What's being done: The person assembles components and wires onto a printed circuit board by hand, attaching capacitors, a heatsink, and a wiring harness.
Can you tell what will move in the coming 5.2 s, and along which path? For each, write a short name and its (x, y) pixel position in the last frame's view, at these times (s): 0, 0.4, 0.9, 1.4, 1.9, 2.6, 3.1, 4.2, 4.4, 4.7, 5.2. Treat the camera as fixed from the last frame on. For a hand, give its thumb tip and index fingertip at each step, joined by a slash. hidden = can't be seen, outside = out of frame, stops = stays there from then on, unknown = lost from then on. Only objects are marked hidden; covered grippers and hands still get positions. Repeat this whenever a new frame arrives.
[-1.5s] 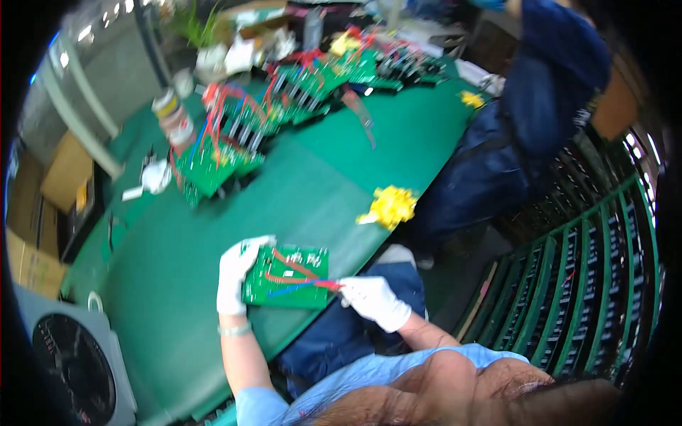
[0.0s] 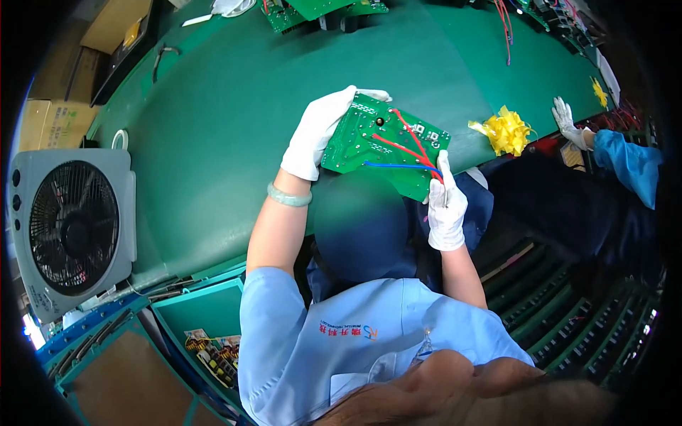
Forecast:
green circuit board with red and blue wires: (386, 146) (387, 152) (388, 152) (387, 152) (385, 153) (387, 153) (387, 155) (372, 144) stops
left hand: (351, 87)/(380, 97) (344, 88)/(379, 103) (348, 87)/(382, 104) (349, 89)/(381, 103) (342, 88)/(378, 103) (345, 89)/(379, 103) (341, 89)/(376, 102) (322, 85)/(350, 94) (324, 84)/(351, 95) (335, 84)/(355, 95) (346, 88)/(352, 84)
right hand: (433, 182)/(441, 155) (433, 187)/(443, 164) (434, 187)/(443, 165) (431, 188)/(441, 166) (428, 188)/(438, 165) (428, 187)/(438, 167) (425, 185)/(434, 163) (408, 177)/(416, 151) (411, 175)/(419, 148) (417, 170)/(423, 139) (394, 173)/(417, 107)

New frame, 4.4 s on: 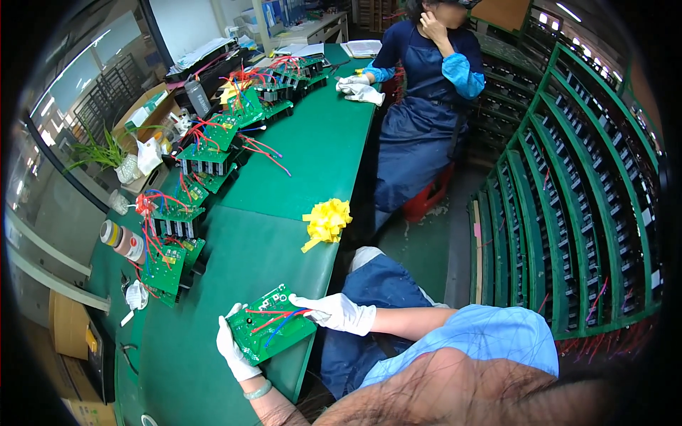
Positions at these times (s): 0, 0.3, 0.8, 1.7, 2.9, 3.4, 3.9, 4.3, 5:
green circuit board with red and blue wires: (271, 324) (271, 320) (267, 323) (269, 325) (307, 283) (351, 162) (330, 150) stops
left hand: (218, 317)/(238, 307) (225, 310)/(242, 304) (230, 307)/(234, 300) (231, 311)/(236, 302) (212, 315)/(230, 303) (224, 312)/(238, 302) (220, 312)/(235, 303) (220, 313)/(230, 306) (175, 311)/(177, 304)
right hand: (310, 315)/(292, 300) (307, 310)/(287, 294) (292, 329)/(261, 286) (306, 332)/(271, 303) (335, 298)/(316, 259) (361, 178)/(366, 149) (342, 167)/(347, 127) (328, 167)/(322, 154) (271, 271)/(274, 278)

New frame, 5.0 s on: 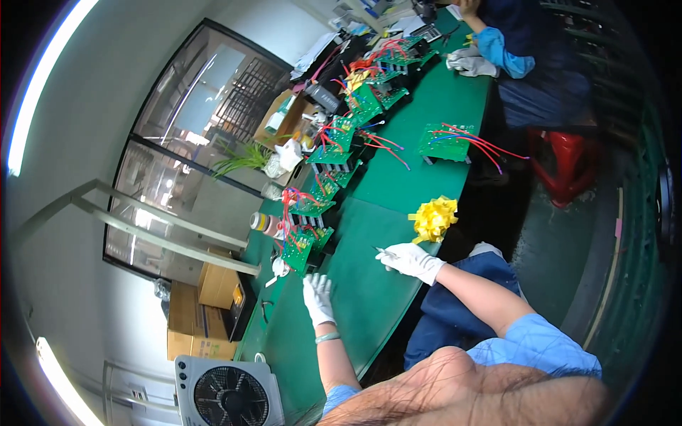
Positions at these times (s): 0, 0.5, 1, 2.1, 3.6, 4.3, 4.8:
green circuit board with red and blue wires: (299, 249) (299, 249) (299, 245) (325, 310) (367, 287) (380, 294) (383, 302)
small metal blade: (382, 251) (383, 249) (375, 249) (372, 253) (404, 234) (405, 244) (408, 240)
strip of yellow tape: hidden hidden hidden (330, 305) (371, 272) (380, 278) (385, 286)
left hand: (305, 280)/(311, 273) (301, 258)/(308, 255) (295, 256)/(303, 253) (314, 309)/(327, 294) (324, 294)/(330, 288) (347, 297)/(352, 305) (355, 307)/(357, 314)
right hand: (382, 259)/(387, 264) (383, 257)/(381, 258) (379, 259)/(380, 260) (381, 263)/(384, 260) (397, 245)/(397, 246) (398, 256)/(398, 252) (401, 252)/(405, 254)

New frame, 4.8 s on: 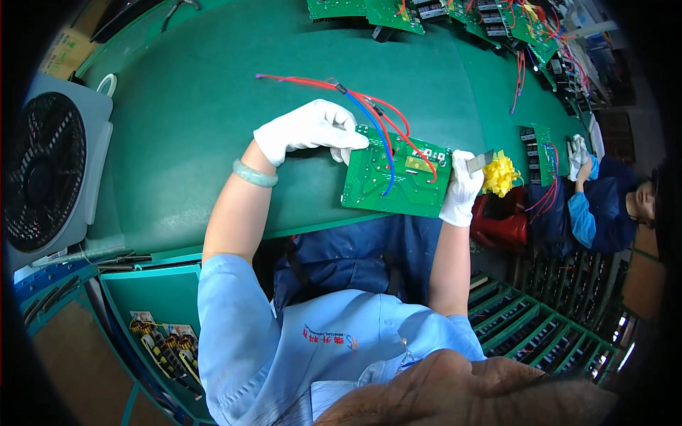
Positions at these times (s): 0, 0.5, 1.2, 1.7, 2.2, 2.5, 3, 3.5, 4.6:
small metal blade: (480, 162) (479, 162) (469, 151) (446, 155) (424, 121) (418, 110) (417, 117) (415, 127) (432, 114)
strip of yellow tape: (420, 164) (421, 164) (414, 151) stops
left hand: (364, 143)/(349, 149) (364, 142)/(348, 149) (362, 129)/(343, 134) (354, 133)/(331, 133) (393, 117)/(380, 120) (446, 128)/(435, 127) (411, 131)/(401, 134) (398, 130)/(390, 135) (323, 101)/(317, 110)
right hand: (457, 153)/(454, 157) (457, 153)/(453, 158) (448, 146)/(444, 152) (435, 146)/(437, 148) (420, 130)/(418, 136) (412, 125)/(415, 134) (412, 136)/(418, 143) (415, 145)/(418, 149) (427, 128)/(421, 135)

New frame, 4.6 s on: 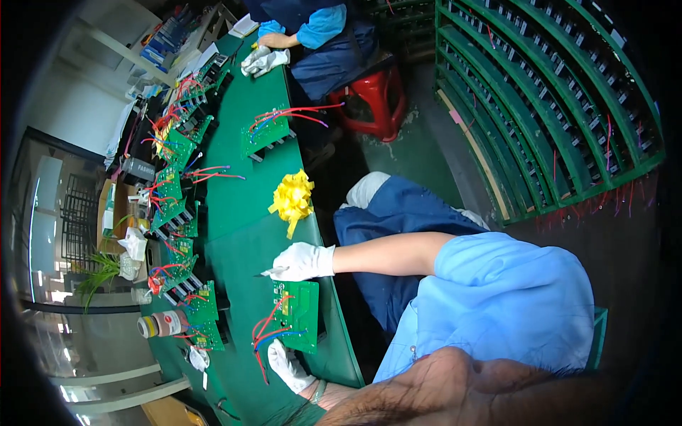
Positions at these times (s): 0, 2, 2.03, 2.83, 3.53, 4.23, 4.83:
green circuit board with red and blue wires: (295, 315) (306, 333) (307, 333) (303, 338) (303, 336) stops
small metal blade: (264, 274) (325, 304) (326, 304) (328, 307) (320, 304) (301, 314) hidden
strip of yellow tape: (285, 304) (304, 319) (304, 320) (301, 325) (311, 309) (301, 314) (253, 206)
left hand: (276, 341)/(284, 343) (287, 333)/(267, 317) (287, 333)/(269, 317) (281, 338)/(272, 319) (281, 335)/(272, 319) (296, 334)/(274, 319) (295, 336)/(275, 320)
right hand: (274, 278)/(285, 273) (335, 301)/(319, 291) (335, 301)/(320, 291) (338, 304)/(329, 292) (330, 300)/(302, 290) (316, 301)/(300, 307) (276, 215)/(253, 215)

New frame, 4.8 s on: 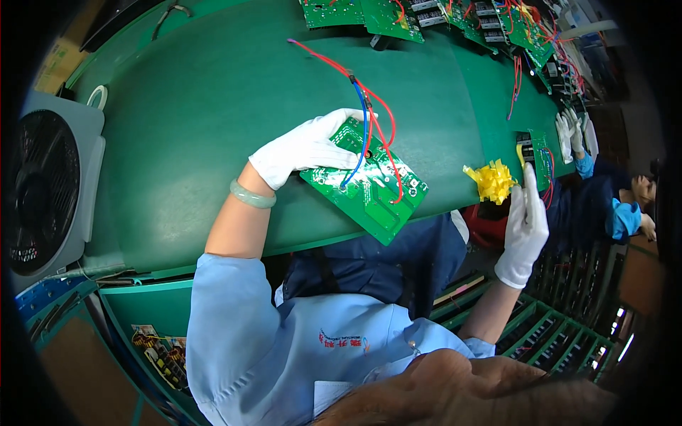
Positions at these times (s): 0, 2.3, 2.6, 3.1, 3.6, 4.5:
green circuit board with red and blue wires: (364, 181) (378, 153) (383, 149) (384, 151) (407, 159) (400, 156)
left hand: (363, 165)/(369, 123) (315, 108)/(326, 101) (323, 105)/(338, 104) (324, 104)/(339, 104) (368, 123)/(376, 107) (373, 128)/(377, 114)
right hand: (517, 192)/(528, 171) (437, 156)/(428, 144) (441, 155)/(431, 141) (440, 157)/(433, 144) (485, 176)/(475, 157) (415, 177)/(419, 158)

